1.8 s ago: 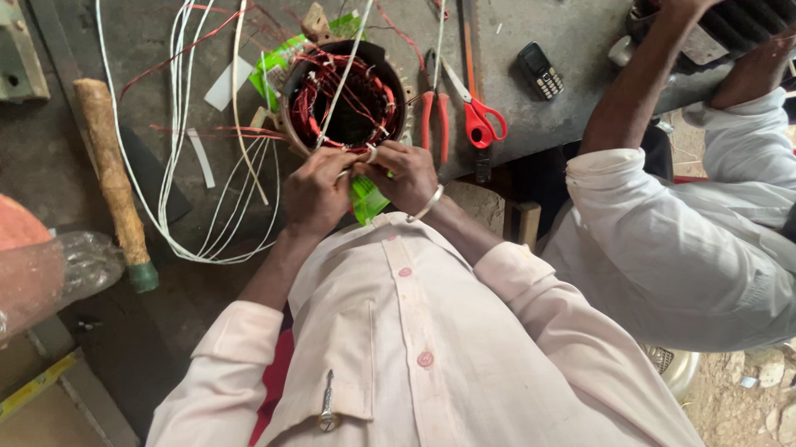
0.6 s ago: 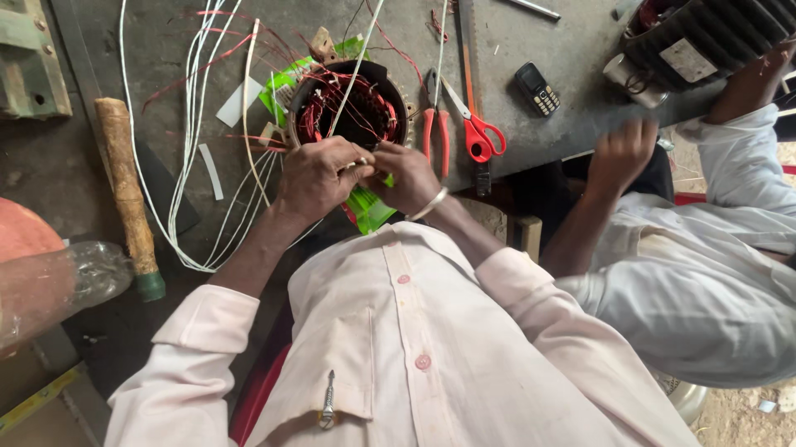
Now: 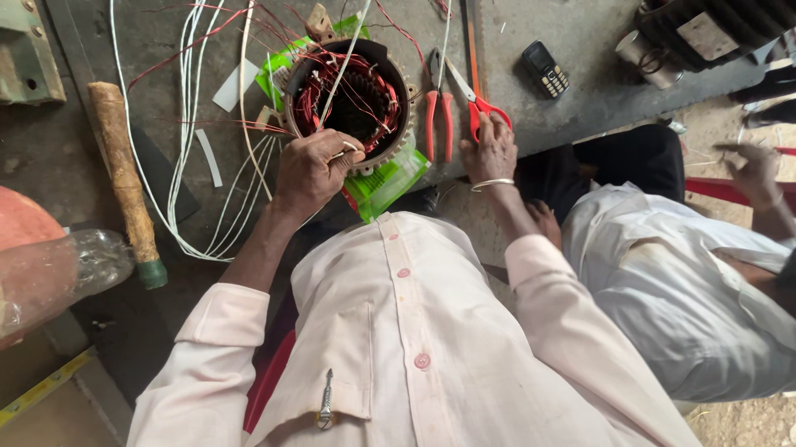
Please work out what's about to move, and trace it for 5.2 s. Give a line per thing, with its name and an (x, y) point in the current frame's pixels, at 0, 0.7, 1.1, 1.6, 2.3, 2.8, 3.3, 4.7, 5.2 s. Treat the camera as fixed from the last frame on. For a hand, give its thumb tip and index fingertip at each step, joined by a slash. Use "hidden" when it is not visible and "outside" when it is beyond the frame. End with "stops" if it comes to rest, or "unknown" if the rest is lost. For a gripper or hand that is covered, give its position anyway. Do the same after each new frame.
red-handled scissors: (474, 106) (476, 102) (481, 108) (477, 128) (434, 165) (434, 170) (478, 162) (472, 97) (472, 97)
thin off-white sleeve piece: (345, 149) (345, 150) (342, 149) (339, 147) (370, 142) (364, 158) (358, 173) hidden hidden
left hand: (365, 153)/(358, 151) (355, 155)/(349, 152) (367, 160)/(361, 156) (356, 151)/(352, 149) (379, 151)/(391, 129) (384, 148)/(394, 124) (373, 160)/(371, 152) (354, 144)/(349, 141) (362, 154)/(355, 152)
right hand: (459, 140)/(477, 107) (481, 125)/(486, 103) (477, 129)/(489, 106) (464, 144)/(482, 120) (428, 208)/(441, 148) (429, 204)/(437, 159) (451, 175)/(476, 134) (356, 148)/(353, 140) (365, 143)/(366, 137)

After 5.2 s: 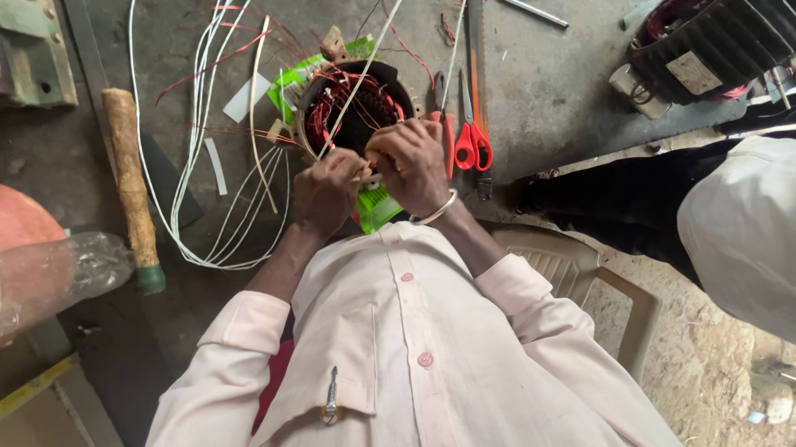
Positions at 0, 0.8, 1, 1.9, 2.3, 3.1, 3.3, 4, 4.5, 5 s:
thin off-white sleeve piece: hidden hidden hidden (469, 164) (472, 157) (461, 127) (465, 136) (467, 138) (437, 136) (416, 132)
left hand: (368, 169)/(360, 166) (373, 174)/(382, 143) (403, 193)/(394, 153) (401, 126)/(397, 130) (408, 141)/(407, 135) (420, 134)/(426, 125) (427, 135)/(426, 129) (431, 136)/(429, 127) (415, 133)/(422, 120) (401, 146)/(398, 117)
right hand: (372, 158)/(374, 152) (382, 206)/(379, 188) (396, 211)/(395, 197) (456, 187)/(453, 183) (459, 174)/(456, 171) (440, 136)/(443, 124) (437, 138)/(440, 124) (437, 140)/(440, 126) (423, 140)/(427, 129) (403, 141)/(412, 132)

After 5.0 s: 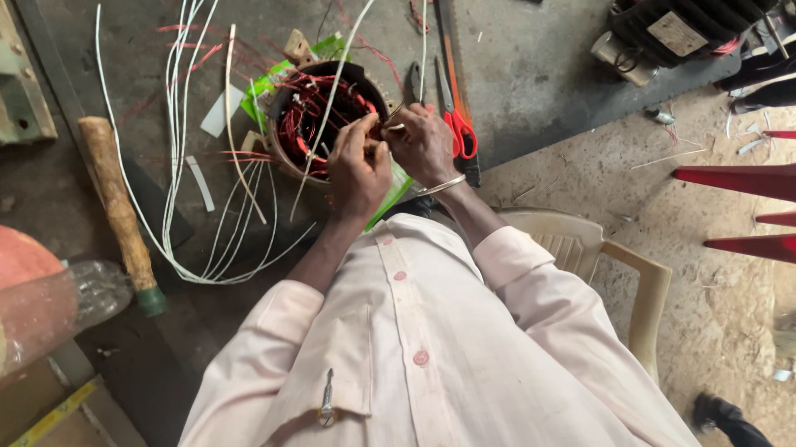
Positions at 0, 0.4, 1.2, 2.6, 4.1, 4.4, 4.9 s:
left hand: (380, 144)/(373, 115) (396, 131)/(396, 120) (393, 127)/(394, 126) (397, 130)/(388, 126) (378, 89)/(383, 73) (379, 123)/(376, 110) (375, 118)/(366, 119)
right hand: (383, 138)/(391, 128) (403, 137)/(400, 132) (397, 130)/(399, 116) (389, 132)/(395, 127) (373, 140)/(379, 123) (374, 139)/(381, 126) (369, 140)/(372, 138)

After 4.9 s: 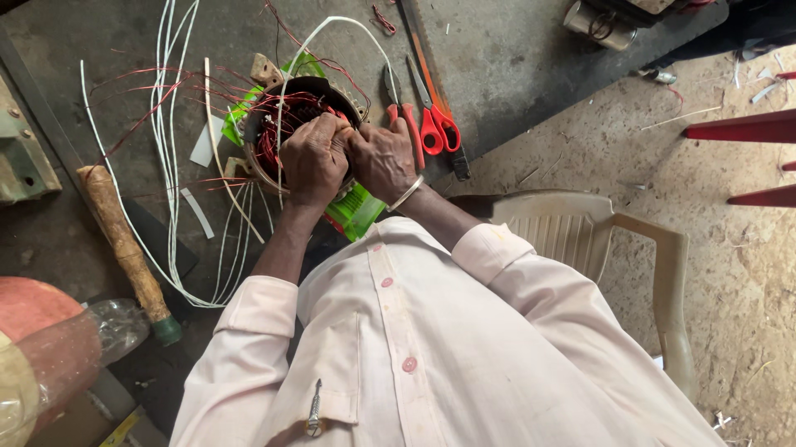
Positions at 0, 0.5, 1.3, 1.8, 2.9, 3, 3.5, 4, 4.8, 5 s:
red-handled scissors: (430, 109) (430, 109) (428, 107) (442, 101) (295, 266) (298, 257) (352, 241) (301, 253) (303, 258) (316, 249)
long cream insulation sleeve: (214, 151) (214, 151) (214, 151) (221, 147) (263, 206) (254, 201) (252, 186) (252, 199) (241, 177) (241, 177)
short cream sleeve piece: hidden hidden hidden hidden (248, 268) (234, 264) (181, 251) stops
left hand: (349, 127)/(340, 129) (344, 121)/(336, 124) (348, 271)/(342, 266) (268, 218)/(252, 220) (265, 258)/(269, 263) (266, 254)/(268, 259) (269, 222)/(255, 224) (252, 246)/(257, 250) (251, 247)/(256, 249) (231, 238)/(211, 233)
right hand: (351, 148)/(353, 146) (347, 144)/(351, 138) (420, 125)/(425, 115) (438, 125)/(451, 87) (315, 280)/(307, 272) (317, 275)/(313, 266) (362, 265)/(359, 238) (314, 271)/(313, 256) (321, 281)/(317, 267) (329, 272)/(326, 253)

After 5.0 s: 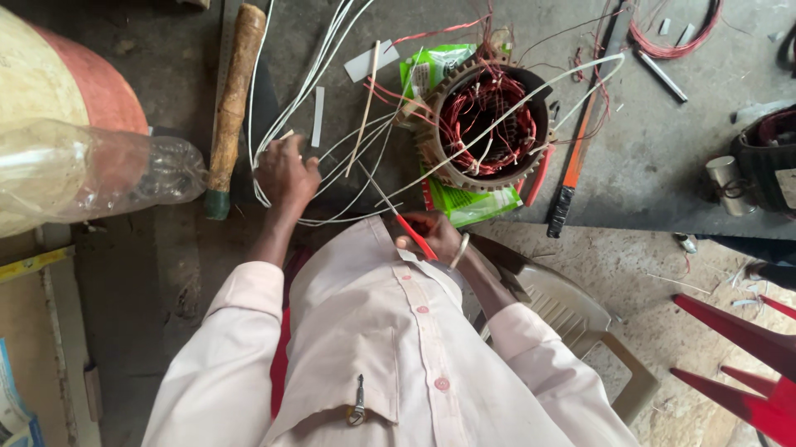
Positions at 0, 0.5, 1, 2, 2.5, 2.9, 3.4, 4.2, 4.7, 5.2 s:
red-handled scissors: (398, 216) (403, 217) (383, 202) (359, 143) stops
long cream insulation sleeve: (367, 109) (356, 107) (378, 129) (372, 130) stops
short cream sleeve piece: hidden hidden hidden (337, 189) (503, 215) (571, 138) (567, 133) (562, 144) (526, 143) hidden
left hand: (318, 156)/(304, 140) (352, 150)/(352, 153) (342, 169)/(345, 172) (340, 193)/(337, 190) (505, 217)/(503, 209) (534, 144)/(534, 131) (539, 143)/(538, 132) (542, 148)/(544, 137) (519, 149)/(528, 132) (528, 125)/(529, 122)
right hand: (396, 243)/(392, 223) (399, 242)/(400, 223) (382, 229)/(378, 206) (355, 195)/(347, 175) (494, 229)/(490, 223) (567, 145)/(564, 138) (560, 140)/(559, 131) (555, 148)/(560, 142) (520, 157)/(523, 147) (506, 152)/(511, 140)

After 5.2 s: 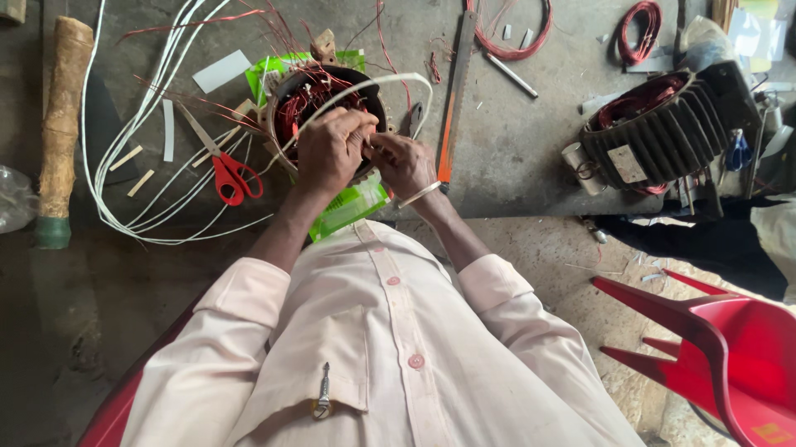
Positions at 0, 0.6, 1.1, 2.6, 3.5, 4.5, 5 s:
red-handled scissors: (220, 156) (220, 156) (220, 156) (220, 156) (226, 162) (169, 215) (376, 221)
white lead wire: (376, 81) (376, 81) (376, 81) outside hidden (85, 25) (85, 25)
left hand: (370, 123)/(372, 120) (380, 148)/(372, 136) (369, 164)/(363, 144) outside (259, 167)/(203, 119) (152, 223)/(147, 209) (309, 168)/(304, 135)
right hand: (367, 152)/(370, 140) (370, 151)/(373, 142) (395, 179)/(397, 153) (444, 144)/(456, 135) (400, 256)/(405, 252) (332, 255)/(340, 230) (383, 220)/(383, 206)

